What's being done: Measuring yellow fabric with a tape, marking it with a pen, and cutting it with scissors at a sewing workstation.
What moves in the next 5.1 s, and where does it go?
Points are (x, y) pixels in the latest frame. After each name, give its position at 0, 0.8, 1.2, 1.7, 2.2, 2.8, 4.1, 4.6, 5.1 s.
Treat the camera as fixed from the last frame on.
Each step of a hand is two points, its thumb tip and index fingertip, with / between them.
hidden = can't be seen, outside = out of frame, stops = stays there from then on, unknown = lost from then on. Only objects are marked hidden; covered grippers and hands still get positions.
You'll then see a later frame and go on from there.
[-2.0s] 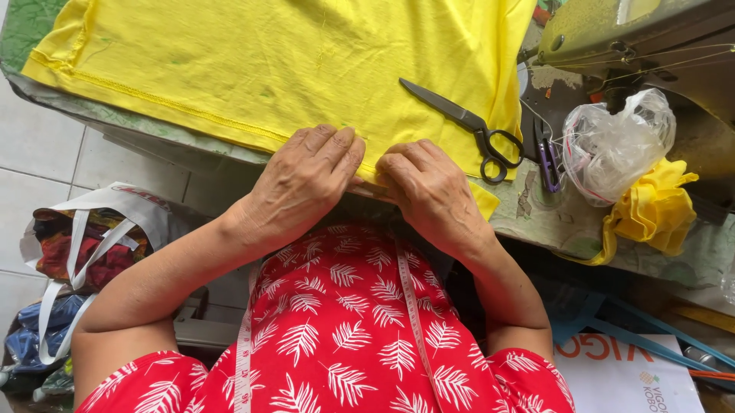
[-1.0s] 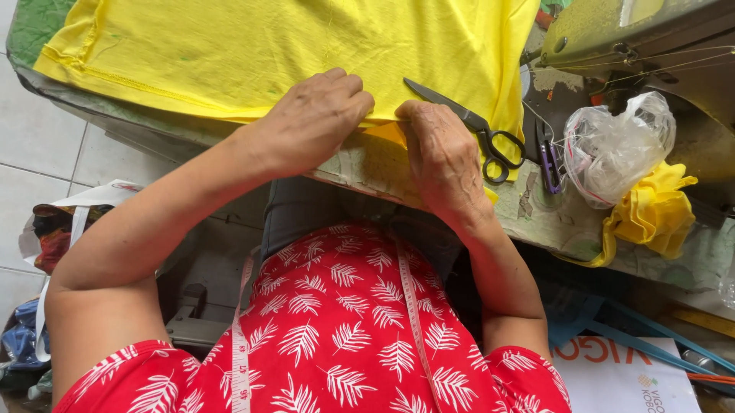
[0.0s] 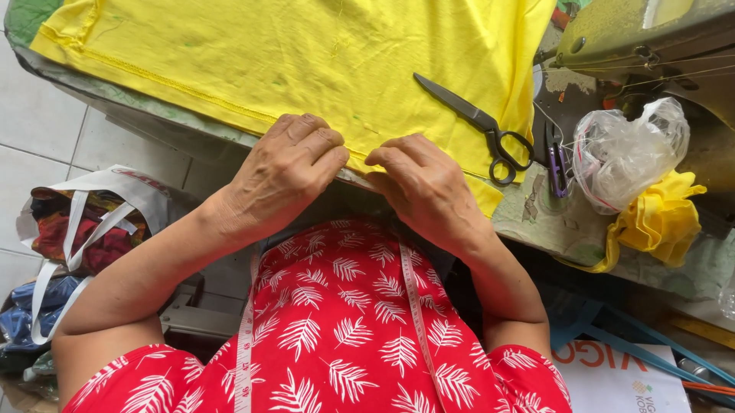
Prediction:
yellow T-shirt fabric: (304, 57) (302, 64) (302, 66) (302, 57) (312, 38) (308, 41) (308, 60) (320, 51) (327, 49)
yellow fabric hem strip: (247, 122) (253, 125) (254, 129) (248, 124) (257, 118) (255, 118) (252, 123) (259, 112) (265, 108)
left hand: (336, 148)/(337, 155) (351, 183)/(345, 183) (349, 190)/(349, 183) (350, 172)/(348, 167) (351, 170)/(352, 163) (363, 137)/(371, 124) (357, 173)/(359, 162) (345, 142)/(347, 143) (363, 125)/(363, 134)
right hand: (367, 172)/(372, 162) (371, 162)/(374, 166) (371, 163)/(372, 166) (361, 171)/(362, 171) (365, 169)/(364, 164) (369, 166)/(368, 162) (383, 131)/(382, 134) (395, 122)/(390, 121) (391, 122)/(387, 125)

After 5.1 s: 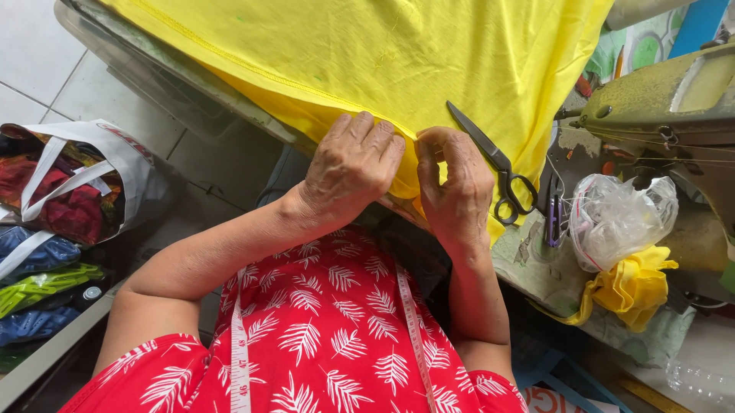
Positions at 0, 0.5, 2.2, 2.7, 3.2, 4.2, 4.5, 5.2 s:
yellow T-shirt fabric: (379, 57) (374, 63) (461, 70) (461, 70) (384, 73) (381, 83) (402, 70) (403, 50)
yellow fabric hem strip: (304, 99) (305, 95) (409, 174) (409, 174) (322, 111) (320, 122) (298, 104) (313, 126)
left hand: (395, 138)/(393, 146) (399, 143)/(394, 147) (400, 167)/(402, 164) (372, 153)/(398, 144) (386, 155)/(390, 159) (390, 178)/(391, 173) (361, 158)/(358, 150) (281, 102)/(289, 102)
right hand: (424, 141)/(420, 144) (420, 151)/(413, 155) outside unknown

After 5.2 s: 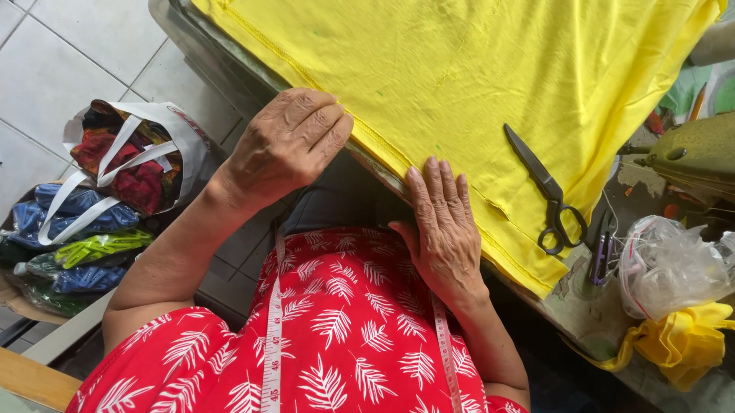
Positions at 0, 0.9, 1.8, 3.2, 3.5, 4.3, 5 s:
yellow T-shirt fabric: (465, 75) (464, 69) (453, 84) stops
black tailor scissors: (550, 190) (550, 190) (552, 191) (550, 262) (534, 245) (511, 233) (500, 219)
yellow fabric hem strip: (365, 138) (360, 128) (349, 142) stops
left hand: (340, 114)/(348, 115) (311, 87)/(302, 81) (462, 225)/(467, 211) (453, 222)/(473, 212) (446, 225)/(470, 214) (442, 226)/(467, 210) (439, 228)/(465, 210)
right hand: (391, 219)/(412, 175) (386, 226)/(408, 179) (559, 237)/(566, 217) (566, 303)/(582, 305) (550, 282)/(556, 284) (516, 271)/(534, 277) (508, 256)/(526, 262)

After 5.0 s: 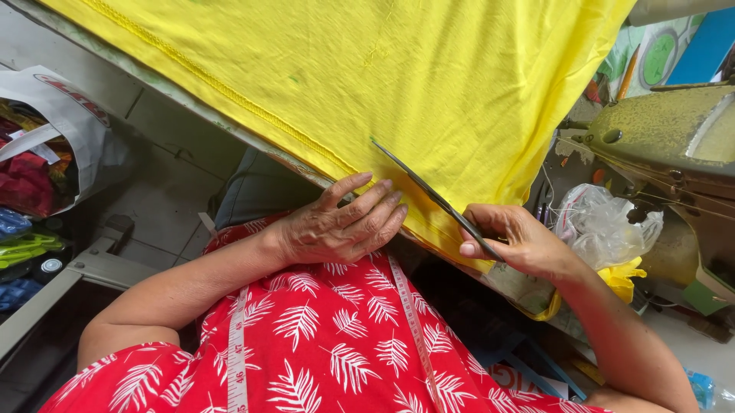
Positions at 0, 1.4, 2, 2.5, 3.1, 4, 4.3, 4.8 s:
black tailor scissors: (446, 208) (439, 194) (426, 182) (414, 174) (407, 172) (390, 151) (380, 146) (363, 132)
left hand: (382, 230)/(408, 208) (352, 203)/(353, 173) (349, 205)/(351, 173) (346, 204)/(349, 172) (335, 198)/(332, 157) (302, 170)/(283, 119) (301, 171)/(284, 119) (296, 172)/(280, 120)
right hand: (455, 246)/(472, 249) (449, 230)/(467, 234) (439, 223)/(455, 224) (432, 218)/(448, 219) (419, 214)/(440, 218) (401, 194)/(426, 198) (393, 189)/(411, 192) (377, 175)/(398, 179)

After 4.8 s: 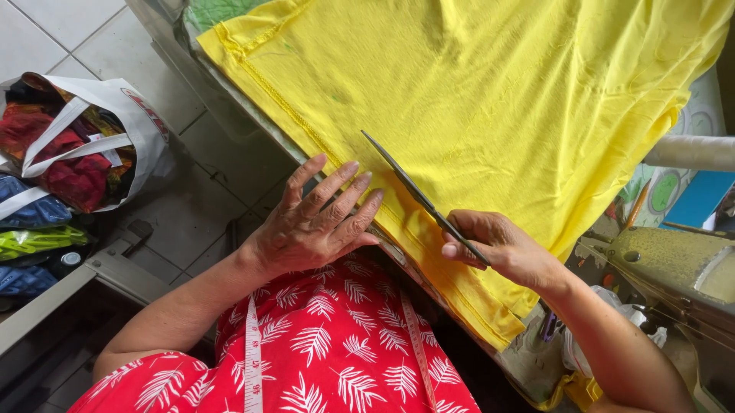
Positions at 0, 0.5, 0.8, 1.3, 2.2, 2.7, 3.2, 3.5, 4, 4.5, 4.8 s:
black tailor scissors: (434, 212) (431, 208) (423, 195) (418, 188) (396, 167) (385, 155) (377, 152) (366, 141) (362, 139) (347, 122) (343, 117)
left hand: (384, 238)/(384, 197) (369, 228)/(364, 172) (348, 198)/(336, 140) (343, 197)/(334, 142) (340, 196)/(331, 140) (338, 197)/(328, 141) (338, 199)/(327, 140) (314, 163)/(268, 64) (305, 158)/(258, 62) stops
right hand: (441, 251)/(455, 255) (440, 250)/(455, 255) (430, 234)/(444, 242) (428, 230)/(443, 237) (404, 202)/(420, 214) (397, 194)/(412, 205) (386, 193)/(405, 201) (377, 178)/(408, 189) (369, 177)/(402, 184) (352, 158)/(392, 162) (348, 155)/(380, 168)

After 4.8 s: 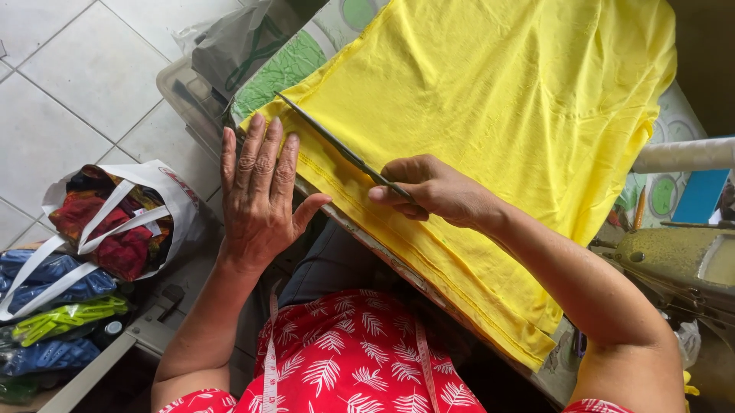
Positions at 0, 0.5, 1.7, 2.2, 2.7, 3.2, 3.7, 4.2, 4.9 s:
yellow T-shirt fabric: (494, 124) (494, 124) (494, 124) (494, 124) (494, 124) (494, 124) (494, 124) (483, 142) (418, 174)
black tailor scissors: (361, 165) (344, 150) (367, 193) (562, 364) (640, 378) (639, 412) outside outside hidden
yellow fabric hem strip: (390, 229) (390, 229) (390, 229) (376, 210) (387, 217) (420, 345) outside outside outside
left hand: (332, 199)/(293, 136) (333, 202)/(296, 138) (336, 207)/(301, 156) (456, 297)/(468, 275) (470, 305)/(470, 299) outside (571, 391)/(585, 389) (489, 245)/(490, 242) (417, 296)/(408, 265)
right hand: (368, 195)/(395, 202) (351, 188)/(388, 189) (381, 235)/(376, 224) outside/(563, 399) outside/(628, 412) (611, 412)/(639, 408) outside outside outside

